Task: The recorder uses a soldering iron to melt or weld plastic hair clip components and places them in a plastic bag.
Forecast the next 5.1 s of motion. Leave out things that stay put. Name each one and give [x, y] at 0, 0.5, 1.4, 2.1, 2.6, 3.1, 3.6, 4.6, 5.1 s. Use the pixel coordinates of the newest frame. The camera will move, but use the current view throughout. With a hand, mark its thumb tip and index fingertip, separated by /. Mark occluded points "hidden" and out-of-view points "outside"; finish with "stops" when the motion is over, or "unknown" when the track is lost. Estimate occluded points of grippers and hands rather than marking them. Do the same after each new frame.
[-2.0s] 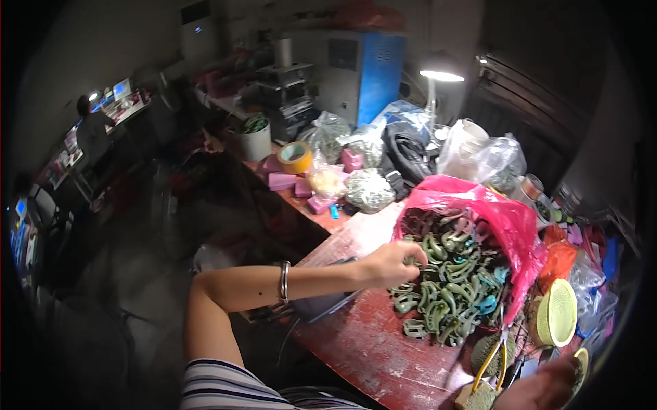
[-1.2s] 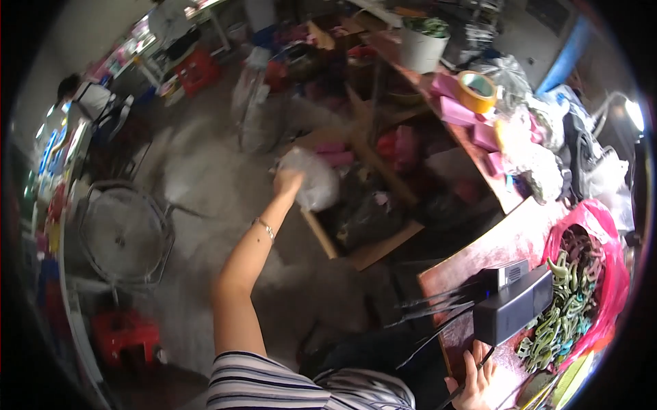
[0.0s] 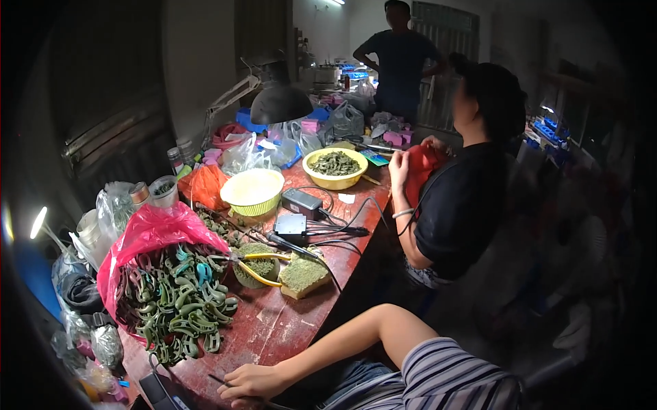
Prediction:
large translucent white plastic bag: hidden [271, 311] [282, 295] [277, 302] [284, 327] [297, 312] [285, 307] [278, 306] [261, 331]
small clear plastic bag: hidden hidden [337, 188] [343, 236] [274, 233] [275, 205] [334, 138] [336, 145] [336, 145]
thin black metal trimming knife: [228, 385] hidden hidden hidden [279, 285] hidden hidden [311, 281] [289, 275]
right hand: [245, 404]/[236, 401] [327, 256]/[319, 248] [347, 167]/[336, 163] [283, 242]/[278, 240] [269, 289]/[262, 273] [274, 184]/[279, 192] [355, 155]/[348, 159] [296, 306]/[268, 261] [304, 250]/[307, 253]

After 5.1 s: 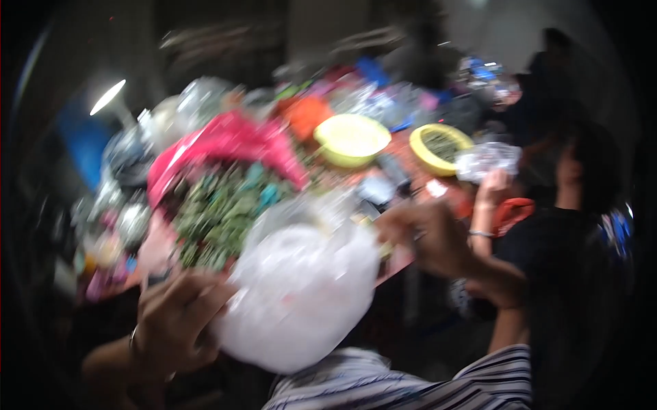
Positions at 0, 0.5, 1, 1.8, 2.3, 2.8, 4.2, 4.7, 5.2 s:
large translucent white plastic bag: [298, 287] [282, 307] [113, 322] [159, 389] [182, 389] [182, 389] [182, 389] [182, 389] hidden
thin black metal trimming knife: [356, 247] [337, 230] [325, 224] [310, 218] [281, 269] [256, 312] [236, 257] [242, 249] [289, 229]
left hand: [210, 326]/[230, 292] [217, 353]/[205, 325] [42, 295]/[45, 295] [148, 391]/[152, 394] [149, 362]/[147, 362] [123, 285]/[123, 294] [200, 272]/[198, 253] [266, 280]/[260, 262] [245, 231]/[242, 223]
right hand: [384, 230]/[383, 231] [301, 224]/[325, 232] [36, 244]/[38, 200] [265, 205]/[272, 213] [254, 287]/[261, 283] [224, 291]/[228, 303] [225, 264]/[229, 251] [230, 250]/[227, 240] [272, 244]/[255, 225]

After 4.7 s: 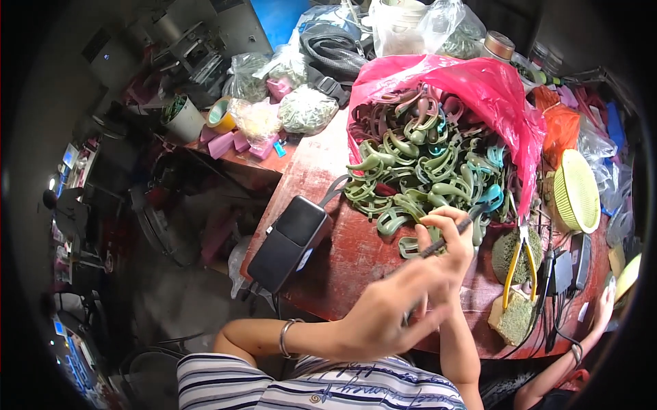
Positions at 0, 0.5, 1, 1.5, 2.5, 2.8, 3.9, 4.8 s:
thin black metal trimming knife: [436, 244] [500, 276] [509, 266] [506, 274] [508, 277] [511, 277] [509, 289] [506, 286]
olive green plastic hair clip: hidden [458, 232] [452, 228] [448, 233] [441, 234] stops
olive green plastic hair clip: hidden [428, 252] [423, 240] [421, 242] [415, 247] stops
left hand: [437, 317]/[451, 298] [464, 245]/[462, 221] [452, 229]/[461, 230] [447, 235]/[464, 238] [446, 237]/[458, 237] [446, 236]/[457, 236] [448, 239]/[458, 246] [446, 237]/[457, 237]
right hand: [421, 231]/[429, 221] [470, 268]/[477, 244] [520, 286]/[509, 241] [494, 276]/[483, 263] [497, 278]/[491, 266] [498, 284]/[491, 268] [498, 292]/[491, 274] [498, 292]/[495, 272]

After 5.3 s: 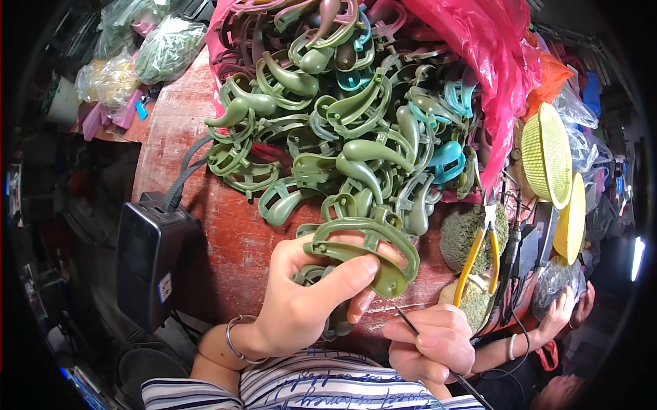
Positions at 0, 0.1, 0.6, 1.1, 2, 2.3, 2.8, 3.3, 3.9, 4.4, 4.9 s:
thin black metal trimming knife: [443, 361] [445, 361] [449, 322] [456, 336] [458, 303] [502, 350] [491, 357] [485, 353] [478, 332] [487, 317] [480, 301]
olive green plastic hair clip: [364, 253] [367, 255] [387, 277] [409, 283] [420, 246] [518, 299] [510, 312] [504, 310] [497, 300] stops
olive green plastic hair clip: [313, 275] [313, 276] [342, 298] [338, 296] [331, 276] [351, 283] [353, 282] [353, 287] [356, 286] [359, 293] [365, 293]
left hand: [368, 264]/[394, 257] [370, 262]/[397, 256] [396, 292]/[412, 273] [399, 300]/[400, 245] [353, 249]/[350, 194] [361, 260]/[373, 210] [371, 259]/[383, 225] [375, 264]/[386, 235] [377, 263]/[386, 238] [380, 270]/[391, 249] [386, 273]/[398, 255]
right hand: [431, 379]/[430, 339] [440, 375]/[434, 335] [421, 320]/[448, 273] [456, 323]/[452, 276] [443, 266]/[444, 239] [515, 316]/[523, 306] [510, 324]/[513, 318] [505, 321]/[509, 314] [495, 309]/[501, 305] [497, 281]/[502, 270] [486, 285]/[495, 270]

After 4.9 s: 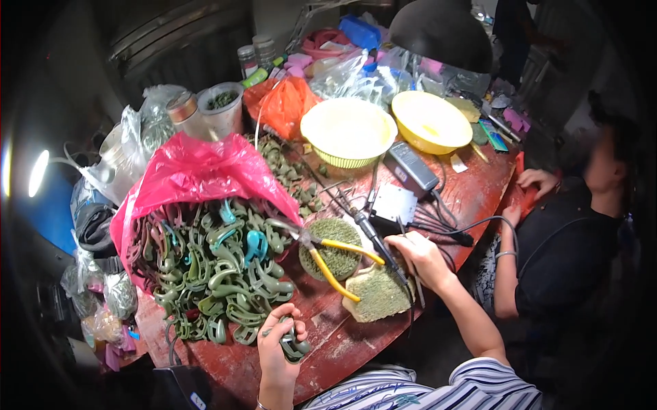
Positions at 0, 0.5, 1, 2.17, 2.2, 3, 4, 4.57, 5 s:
thin black metal trimming knife: [411, 264] [407, 263] [447, 211] hidden hidden [163, 310] [156, 314] [182, 312] [196, 307]
olive green plastic hair clip: [292, 340] [299, 343] [304, 342] [332, 321] [330, 322] [365, 317] [377, 328] stops
yellow plastic bowl with duck face: [431, 123] [431, 123] [431, 123] [259, 195] [235, 202] [117, 313] [133, 323] [131, 335] [135, 325]
left hand: [289, 322]/[290, 307] [297, 321]/[298, 309] [302, 323]/[302, 309] [345, 319]/[350, 306] [343, 321]/[348, 307] [377, 320]/[382, 310] [388, 335]/[394, 324] [387, 337]/[392, 329] [387, 336]/[392, 329]
right hand: [402, 252]/[392, 239] [396, 254]/[385, 245] [439, 187]/[437, 180] [363, 243]/[353, 242] [340, 253]/[326, 254] [172, 326]/[161, 324] [178, 324]/[175, 323] [178, 323]/[163, 316] [212, 322]/[202, 319]

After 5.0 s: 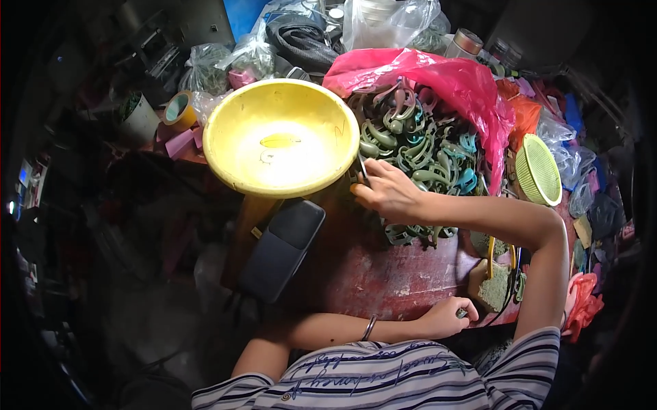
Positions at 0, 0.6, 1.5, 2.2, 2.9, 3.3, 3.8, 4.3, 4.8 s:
thin black metal trimming knife: [365, 176] [391, 220] [460, 228] [490, 257] [499, 249] [497, 259] [506, 256] [504, 252] [511, 253]
olive green plastic hair clip: [462, 313] [461, 313] hidden [426, 226] [435, 229] [434, 231] [433, 233] stops
right hand: [364, 200]/[360, 190] [376, 222]/[377, 189] [441, 240]/[454, 210] [473, 256]/[476, 235] [482, 255]/[467, 246] [478, 266]/[471, 248] [491, 260]/[471, 250] [488, 251]/[476, 242] [493, 258]/[477, 248]

